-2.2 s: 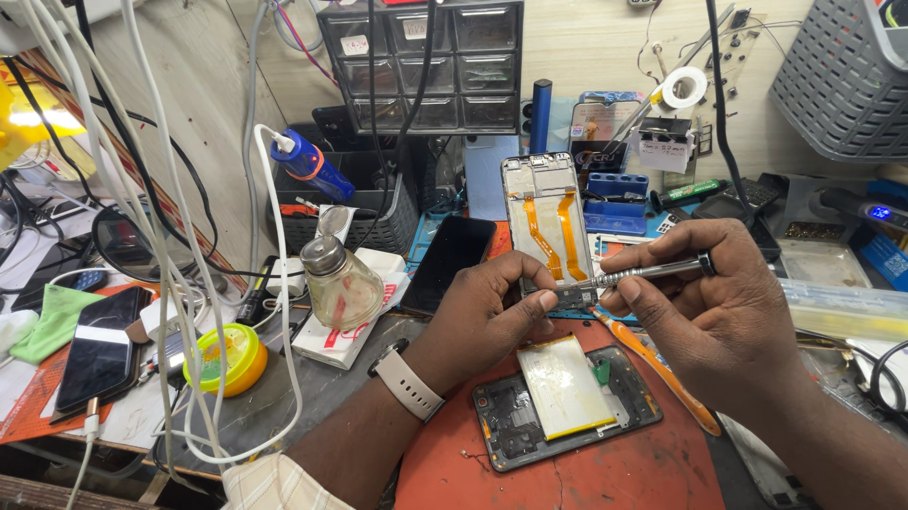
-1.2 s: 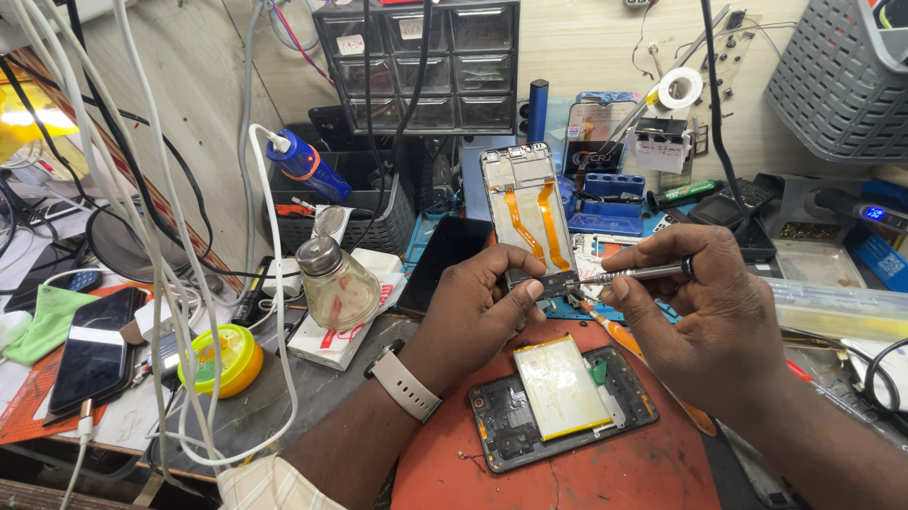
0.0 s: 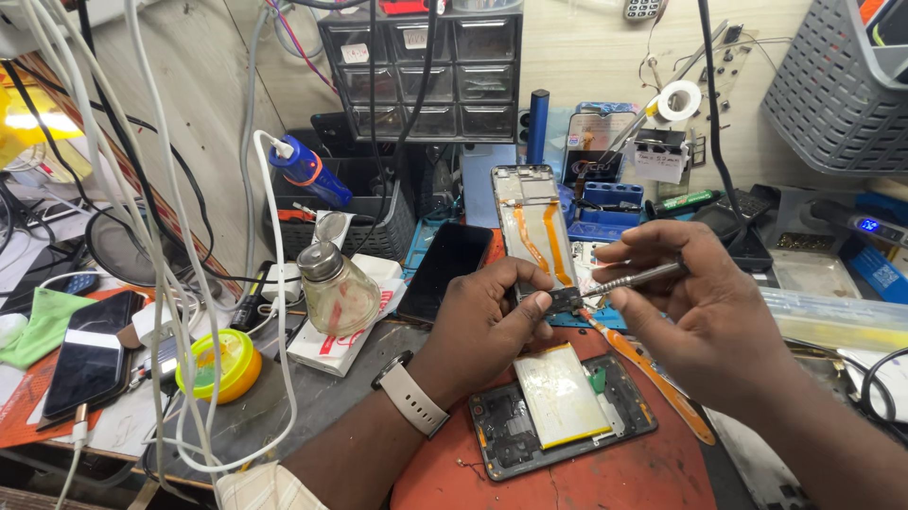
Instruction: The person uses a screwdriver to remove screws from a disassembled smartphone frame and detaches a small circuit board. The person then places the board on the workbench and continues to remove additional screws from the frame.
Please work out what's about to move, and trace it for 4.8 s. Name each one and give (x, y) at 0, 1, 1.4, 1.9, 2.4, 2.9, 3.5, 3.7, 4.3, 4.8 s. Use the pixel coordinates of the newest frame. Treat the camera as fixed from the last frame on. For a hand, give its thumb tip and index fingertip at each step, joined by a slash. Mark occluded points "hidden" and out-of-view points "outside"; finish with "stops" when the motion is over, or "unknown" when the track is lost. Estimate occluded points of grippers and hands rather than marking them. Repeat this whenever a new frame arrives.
silver precision screwdriver: (633, 279) (638, 280) (638, 283) (635, 283) (632, 288) (636, 284) (636, 287) (635, 287) (652, 282) (647, 284)
phone frame with orange flex cables: (536, 238) (551, 246) (556, 247) (555, 248) (552, 250) (550, 248) (549, 252) (550, 252) (551, 254) (577, 264)
left hand: (546, 301)/(549, 292) (553, 309)/(559, 293) (565, 329)/(564, 300) (568, 341)/(561, 302) (566, 340)/(559, 304) (565, 338)/(558, 302) (565, 337)/(558, 303) (566, 337)/(559, 302) (561, 331)/(559, 307) (557, 320)/(562, 315)
right hand: (621, 299)/(631, 247) (625, 283)/(643, 259) (629, 283)/(643, 259) (626, 283)/(642, 259) (624, 292)/(638, 262) (629, 289)/(646, 258) (625, 296)/(645, 264) (625, 299)/(646, 264) (637, 292)/(663, 254) (632, 298)/(658, 258)

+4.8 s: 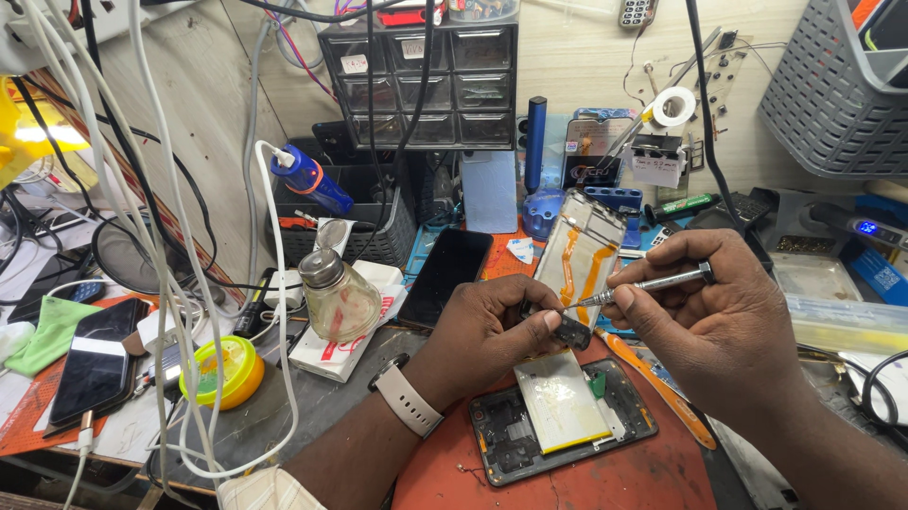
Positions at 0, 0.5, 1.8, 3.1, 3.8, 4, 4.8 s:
silver precision screwdriver: (644, 286) (647, 287) (650, 286) (624, 301) stops
left hand: (555, 322)/(560, 317) (556, 320)/(560, 308) (547, 311)/(556, 291) (547, 308)/(562, 291) (540, 304)/(565, 284) stops
right hand: (629, 300)/(655, 260) (637, 298)/(662, 259) (635, 302)/(666, 260) (607, 320)/(633, 278) (618, 320)/(625, 273) (605, 322)/(632, 275) (603, 320)/(635, 268)

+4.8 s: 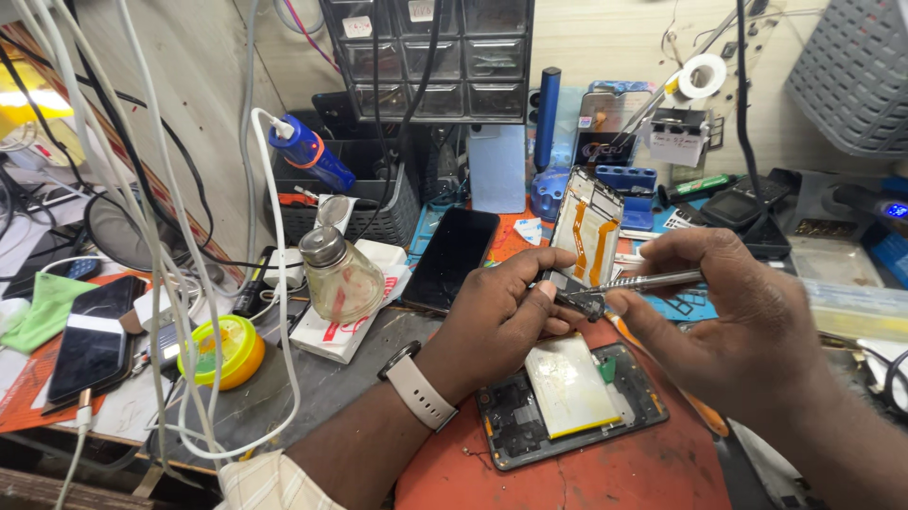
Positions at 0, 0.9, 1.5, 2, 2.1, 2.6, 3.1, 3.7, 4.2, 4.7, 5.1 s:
silver precision screwdriver: (641, 282) (638, 283) (665, 276) (567, 317) (562, 311) (539, 311) (534, 329) (539, 322) (587, 346) (586, 332) (574, 347)
phone frame with orange flex cables: (583, 244) (583, 236) (543, 215) (517, 207) (518, 207) (521, 202) (523, 203) (539, 205) (509, 217) (496, 224) (498, 223)
left hand: (552, 285)/(577, 261) (545, 282)/(573, 257) (512, 247)/(506, 222) (491, 220)/(532, 212) (487, 217)/(540, 208) (495, 220)/(551, 219) (496, 223)/(539, 217) (508, 222)/(557, 215) (492, 224)/(504, 215) (511, 263)/(465, 190) (508, 270)/(517, 239)
right hand: (620, 304)/(656, 250) (629, 302)/(645, 261) (657, 284)/(684, 270) (571, 337)/(569, 302) (561, 334)/(555, 287) (544, 339)/(531, 304) (531, 358)/(509, 322) (543, 349)/(525, 318) (601, 362)/(605, 348) (585, 345)/(585, 317) (574, 360)/(565, 318)

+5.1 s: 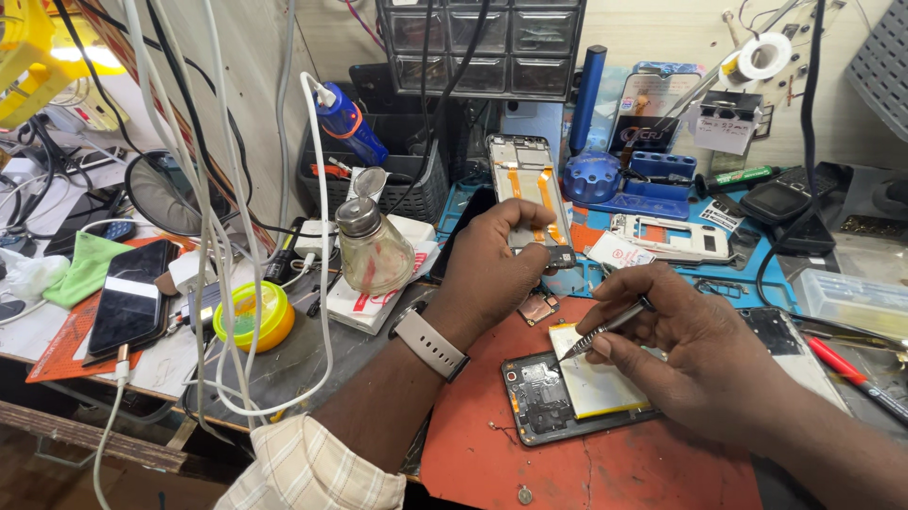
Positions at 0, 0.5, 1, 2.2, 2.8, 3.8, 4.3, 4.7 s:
silver precision screwdriver: (604, 330) (620, 324) (606, 331) (655, 261) (604, 340) (607, 331) (610, 301) (552, 374)
phone frame with orange flex cables: (531, 203) (552, 212) (550, 210) (575, 209) (559, 214) (559, 214) (546, 210) (537, 205)
left hand: (538, 250)/(549, 219) (554, 261)/(566, 252) (550, 260)/(561, 249) (547, 265)/(589, 210) (543, 249)/(574, 210) (544, 247)/(577, 218) (536, 244)/(567, 214) (530, 242)/(561, 208)
right hand: (603, 343)/(596, 301) (624, 342)/(618, 294) (613, 351)/(603, 309) (669, 279)/(678, 255) (611, 347)/(597, 305) (615, 336)/(608, 301) (602, 345)/(575, 290) (551, 389)/(522, 343)

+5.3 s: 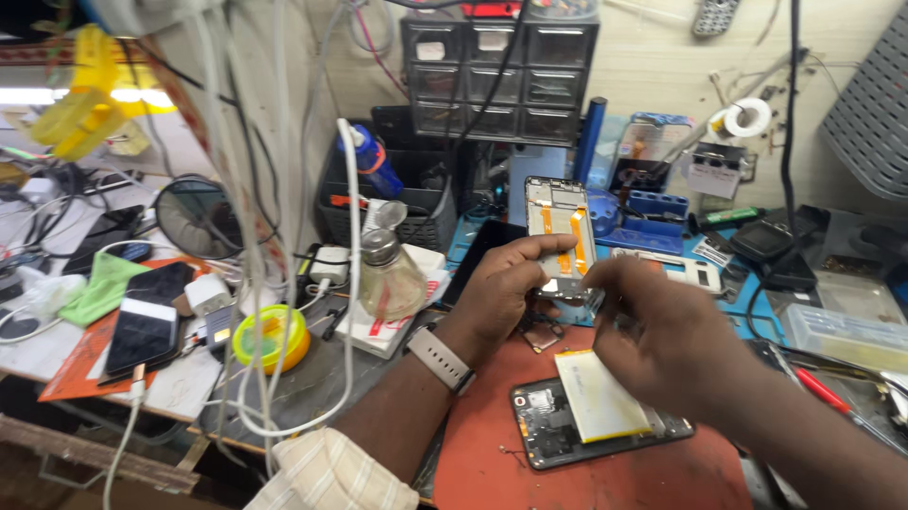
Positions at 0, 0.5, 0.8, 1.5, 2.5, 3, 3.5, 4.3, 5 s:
silver precision screwdriver: (593, 299) (602, 302) (597, 303) (600, 306) (590, 330) (643, 295) (650, 254) (647, 264) (643, 268)
phone frame with orange flex cables: (560, 239) (565, 240) (559, 239) (545, 240) stops
left hand: (541, 272)/(576, 244) (549, 286)/(581, 244) (547, 285)/(577, 243) (538, 280)/(564, 240) stops
right hand: (602, 324)/(594, 280) (605, 311)/(599, 284) (604, 311)/(591, 278) (589, 309)/(587, 273) (588, 316)/(574, 286) (606, 278)/(600, 282) (631, 266)/(673, 212) (623, 278)/(658, 227) (620, 281)/(655, 230)

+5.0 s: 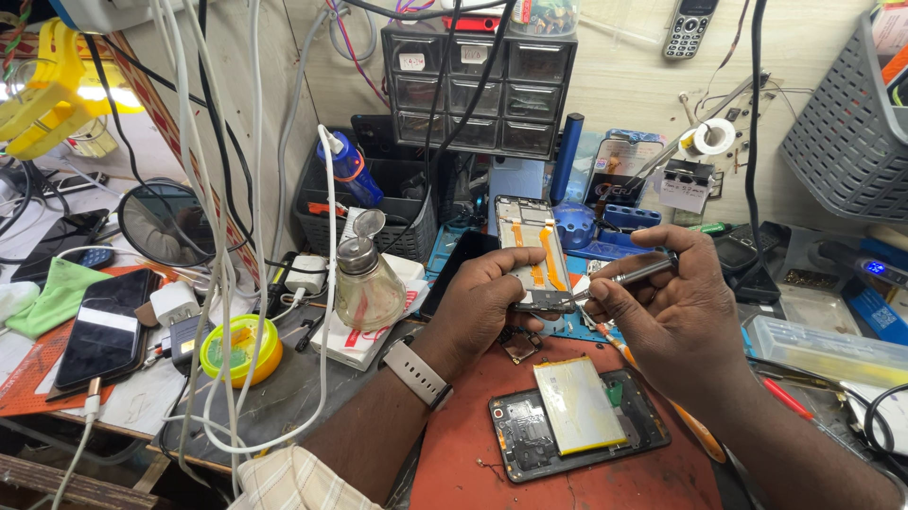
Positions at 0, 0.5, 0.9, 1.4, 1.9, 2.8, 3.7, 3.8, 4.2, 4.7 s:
left hand: (518, 287)/(548, 256) (518, 290)/(547, 257) (532, 290)/(547, 261) (550, 299)/(544, 264) (547, 298)/(543, 259) (551, 299)/(545, 258) (548, 300)/(546, 256) (548, 299)/(546, 256) (546, 301)/(544, 257) (544, 308)/(547, 259)
right hand: (603, 292)/(637, 242) (605, 291)/(641, 242) (601, 294)/(634, 246) (595, 302)/(629, 253) (600, 299)/(634, 252) (603, 296)/(639, 248) (604, 298)/(637, 250) (604, 299)/(637, 251) (604, 300)/(639, 251) (593, 305)/(627, 258)

